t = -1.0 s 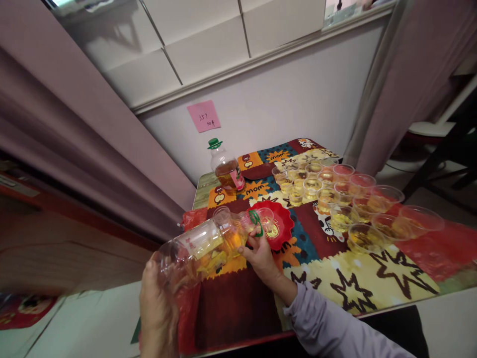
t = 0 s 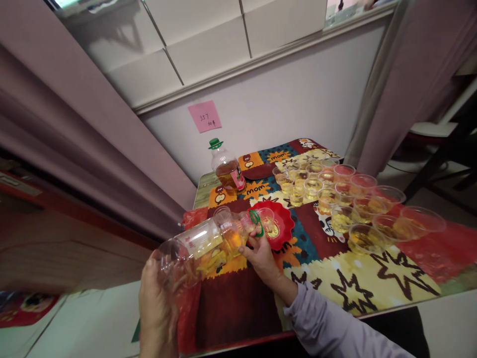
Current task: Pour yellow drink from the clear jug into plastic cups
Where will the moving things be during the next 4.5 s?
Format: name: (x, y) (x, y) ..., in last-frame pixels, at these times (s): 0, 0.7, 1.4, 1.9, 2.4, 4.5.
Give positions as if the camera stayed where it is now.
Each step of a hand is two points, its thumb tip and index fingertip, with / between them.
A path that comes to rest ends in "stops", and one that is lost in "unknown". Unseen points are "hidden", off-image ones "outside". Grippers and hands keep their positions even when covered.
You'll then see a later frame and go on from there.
clear jug with green handle: (207, 250) (207, 249) (206, 249) (206, 249) (206, 250) (195, 245)
clear plastic cup: (266, 219) (266, 219) (266, 219) (266, 219) (266, 219) (270, 209)
left hand: (154, 258)/(165, 252) (156, 254)/(163, 250) (154, 257)/(161, 252) (155, 254)/(162, 250) (155, 256)/(164, 253) (182, 273)/(195, 257)
right hand: (239, 248)/(253, 238) (238, 248)/(252, 237) (238, 248)/(253, 237) (239, 247)/(253, 237) (238, 248)/(253, 236) (268, 210)/(273, 194)

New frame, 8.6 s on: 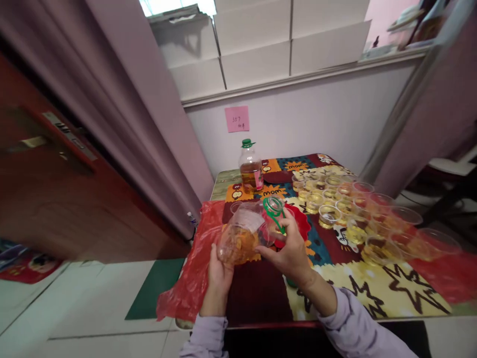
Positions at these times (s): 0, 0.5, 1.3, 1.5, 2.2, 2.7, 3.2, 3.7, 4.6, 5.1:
clear jug with green handle: (248, 231) (235, 235) (230, 237) (232, 233) (234, 229) (234, 228) (235, 226) stops
left hand: (217, 241)/(227, 233) (177, 254)/(207, 234) (187, 238)/(197, 235) (189, 234)/(200, 233) (192, 226)/(202, 225) (199, 223)/(203, 222) (199, 220)/(204, 221) stops
right hand: (255, 247)/(275, 230) (257, 246)/(277, 225) (257, 240)/(271, 225) (260, 236)/(272, 225) (262, 235)/(273, 228) stops

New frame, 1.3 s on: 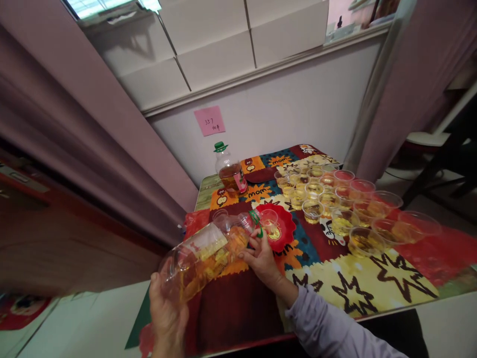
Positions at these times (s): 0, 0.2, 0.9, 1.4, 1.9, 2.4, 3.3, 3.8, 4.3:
clear jug with green handle: (209, 257) (209, 252) (211, 247) (210, 247) (212, 245) stops
left hand: (157, 269)/(173, 259) (157, 265)/(175, 258) (159, 256)/(175, 249) (163, 252)/(175, 247) (163, 249)/(175, 245) stops
right hand: (238, 255)/(254, 233) (239, 251)/(255, 233) (242, 248)/(256, 236) stops

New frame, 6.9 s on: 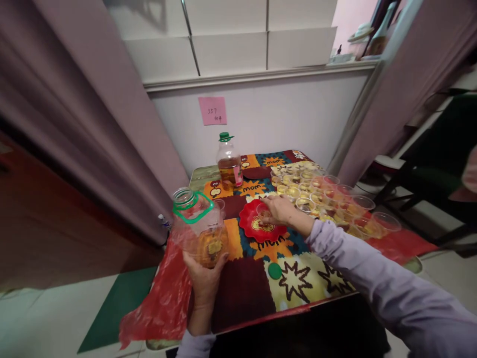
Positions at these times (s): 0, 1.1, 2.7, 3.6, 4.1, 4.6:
clear jug with green handle: (200, 231) (197, 228) (202, 234) (204, 232) (213, 233) (231, 229)
clear plastic cup: (264, 212) (318, 221) (315, 225) stops
clear plastic cup: (218, 208) (218, 208) (226, 208) (263, 213) stops
left hand: (225, 251)/(189, 242) (226, 249)/(194, 240) (225, 254)/(187, 245) (226, 254)/(187, 246) (195, 261)/(193, 250) (197, 246)/(211, 236)
right hand: (262, 222)/(263, 204) (316, 227)/(311, 211) (221, 211)/(222, 211) (259, 210)/(255, 197) (211, 235)/(214, 223) (241, 241)/(260, 217)

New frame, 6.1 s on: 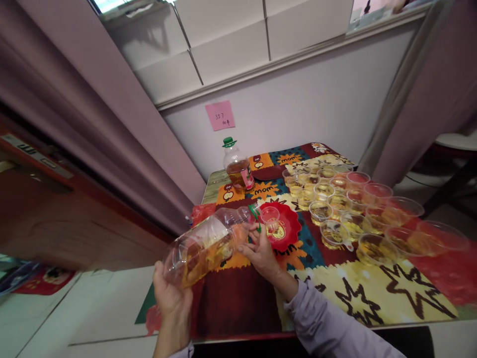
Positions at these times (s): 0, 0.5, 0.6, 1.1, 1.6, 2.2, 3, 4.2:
clear jug with green handle: (211, 246) (212, 241) (213, 241) (212, 239) (213, 237) (213, 235) stops
left hand: (161, 260)/(175, 252) (162, 252)/(177, 244) (163, 249)/(178, 241) (164, 245)/(176, 240) (165, 242)/(177, 239) (165, 237)/(175, 236) stops
right hand: (237, 247)/(251, 233) (239, 244)/(253, 232) (240, 244)/(254, 232) (241, 243)/(255, 232) (242, 242)/(255, 232) (243, 241)/(256, 230) stops

